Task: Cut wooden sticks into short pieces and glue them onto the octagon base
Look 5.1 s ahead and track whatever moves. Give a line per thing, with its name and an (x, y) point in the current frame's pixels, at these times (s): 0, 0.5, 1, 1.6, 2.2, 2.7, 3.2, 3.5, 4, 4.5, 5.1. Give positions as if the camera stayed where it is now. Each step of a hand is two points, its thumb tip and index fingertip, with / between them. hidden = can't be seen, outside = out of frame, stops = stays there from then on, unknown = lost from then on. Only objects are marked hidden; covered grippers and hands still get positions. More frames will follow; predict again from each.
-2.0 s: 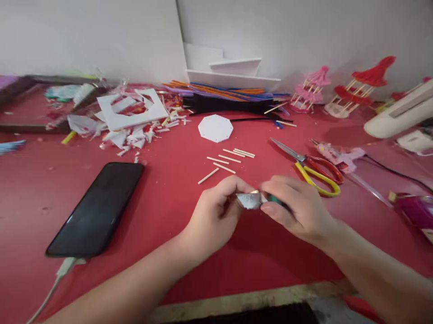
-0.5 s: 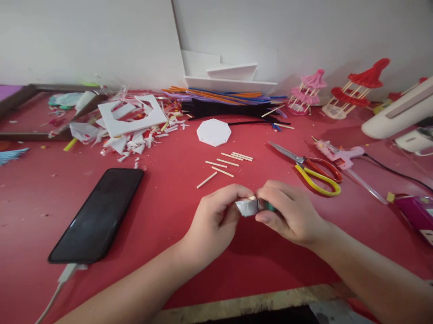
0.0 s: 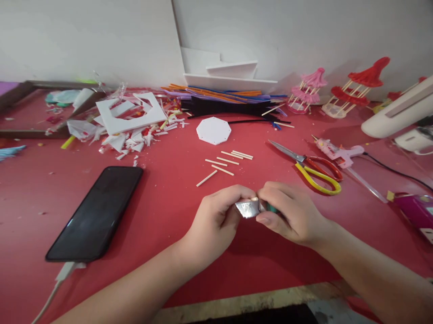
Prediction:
green-handled craft knife: (261, 206) (263, 211) (273, 196) (261, 208) (261, 209) (262, 212) (266, 200) (267, 198) (262, 210) (262, 212) (264, 218)
short wooden stick: (253, 199) (254, 204) (245, 196) (253, 201) (253, 201) (254, 204) (261, 226) (244, 196) (253, 202) (255, 204) (255, 209)
left hand: (234, 210)/(256, 211) (238, 213)/(256, 217) (238, 198)/(248, 211) (228, 213)/(254, 211) (227, 215)/(252, 211) (233, 213)/(253, 215) (242, 221)/(261, 231) (236, 199)/(247, 213) (229, 215)/(252, 219) (228, 221)/(255, 221) (237, 220)/(256, 226)
right hand: (258, 217)/(267, 214) (259, 225)/(271, 220) (273, 200)/(267, 200) (260, 215)/(267, 217) (260, 217)/(268, 217) (261, 221)/(271, 220) (267, 204)/(276, 210) (266, 208)/(270, 210) (259, 220)/(269, 217) (260, 222)/(274, 222) (261, 231)/(277, 229)

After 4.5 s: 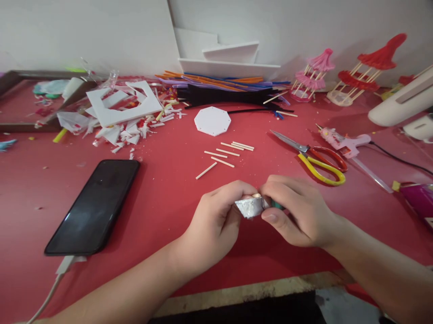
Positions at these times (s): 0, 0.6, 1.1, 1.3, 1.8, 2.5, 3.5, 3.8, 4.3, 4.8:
green-handled craft knife: (263, 203) (265, 209) (277, 187) (281, 179) (274, 189) (264, 201) (262, 196) (283, 165) (262, 199) (262, 198)
short wooden stick: (256, 195) (256, 201) (257, 208) (272, 230) (245, 188) (255, 193) stops
left hand: (228, 213)/(256, 213) (237, 212)/(257, 218) (246, 209)/(253, 229) (255, 216)/(263, 242) (246, 192)/(249, 203) (248, 204)/(256, 213) (259, 197)/(251, 213) (250, 193)/(254, 210) (239, 206)/(254, 210) (240, 206)/(255, 207)
right hand: (261, 214)/(275, 214) (262, 223)/(279, 220) unknown

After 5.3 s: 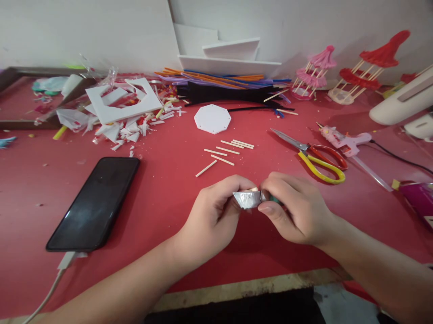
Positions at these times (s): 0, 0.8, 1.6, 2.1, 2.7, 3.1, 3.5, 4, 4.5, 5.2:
short wooden stick: (253, 190) hidden (255, 194) (254, 194) (256, 195) (255, 195) (255, 207) (251, 189) (256, 194) (257, 196)
left hand: (232, 206)/(256, 205) (232, 200)/(251, 205) (228, 210)/(253, 212) (232, 205)/(254, 207) (235, 206)/(255, 211) (231, 209)/(255, 211) (234, 217)/(262, 228) (240, 197)/(254, 189) (233, 206)/(253, 202) (235, 206)/(254, 203)
right hand: (259, 206)/(269, 207) (262, 199)/(271, 203) (260, 212)/(274, 212) (261, 213)/(275, 214) (259, 214)/(276, 216) (259, 213)/(275, 215) (261, 195)/(272, 202) (261, 206)/(262, 201) (260, 211)/(266, 207) (261, 213)/(269, 210)

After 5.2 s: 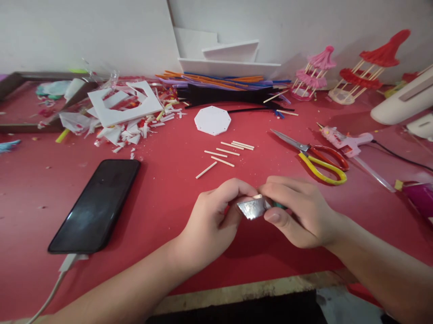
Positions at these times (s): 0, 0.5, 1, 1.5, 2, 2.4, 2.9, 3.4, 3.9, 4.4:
green-handled craft knife: (265, 204) (269, 217) (289, 177) (262, 199) (262, 200) (264, 204) (264, 204) (266, 209) (264, 209) (262, 205)
short wooden stick: (257, 197) (261, 208) (281, 243) (264, 214) (252, 193) (254, 195) (255, 196) (257, 201) (256, 200) (252, 198)
left hand: (235, 208)/(255, 205) (254, 209)/(260, 218) (246, 227)/(273, 248) (230, 205)/(254, 206) (227, 204)/(251, 201) (239, 201)/(254, 204) (237, 204)/(255, 201) (246, 203)/(258, 210) (247, 201)/(255, 210) (245, 198)/(254, 209)
right hand: (262, 215)/(270, 212) (269, 228)/(285, 224) (282, 187)/(286, 194) (261, 208)/(269, 207) (261, 211)/(271, 209) (265, 211)/(279, 214) (264, 212)/(278, 215) (264, 217)/(285, 217) (263, 213)/(283, 217) (259, 217)/(278, 214)

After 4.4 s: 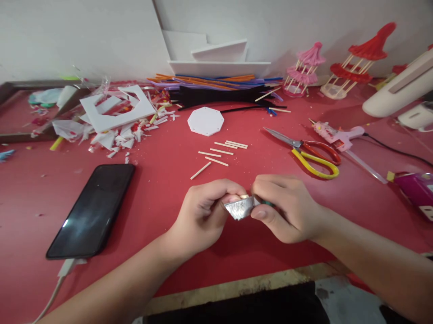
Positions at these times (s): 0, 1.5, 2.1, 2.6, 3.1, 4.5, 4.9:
green-handled craft knife: (254, 203) (289, 215) (264, 186) (247, 192) (248, 191) (249, 187) (251, 185)
short wooden stick: (244, 196) (235, 186) (241, 189) (241, 186) (241, 186) (234, 181) (237, 183)
left hand: (237, 197)/(245, 207) (235, 178)/(227, 177) (237, 194)/(244, 201) (228, 199)/(242, 204) (230, 198)/(242, 201) (229, 186)/(236, 203) (231, 188)/(239, 202)
right hand: (249, 215)/(270, 211) (249, 206)/(255, 198) (253, 201)/(252, 183) (245, 202)/(253, 198) (246, 200)/(252, 196) (244, 194)/(256, 195) (245, 194)/(256, 194)

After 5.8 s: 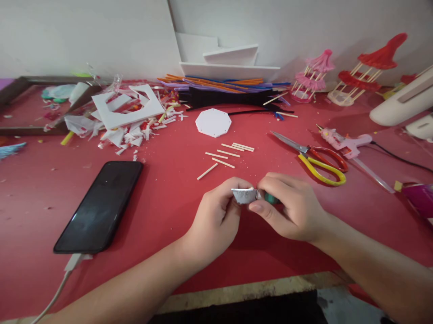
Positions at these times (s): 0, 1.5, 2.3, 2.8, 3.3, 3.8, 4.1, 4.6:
green-handled craft knife: (258, 195) (260, 208) (263, 189) (260, 194) (258, 199) (260, 200) (260, 200) (262, 205)
short wooden stick: (250, 188) (250, 202) hidden hidden (250, 192) (251, 193) (251, 194) (252, 198)
left hand: (238, 200)/(254, 203) (234, 215)/(248, 220) (242, 192)/(249, 192) (242, 198)/(247, 203) (235, 204)/(249, 202) (236, 204)/(249, 202) (237, 204)/(251, 201) (234, 212)/(249, 208)
right hand: (249, 205)/(270, 206) (256, 214)/(277, 216) (256, 197)/(270, 201) (253, 202)/(269, 206) (252, 208)/(271, 210) (252, 209)/(272, 211) (252, 209)/(272, 212) (256, 213)/(277, 213)

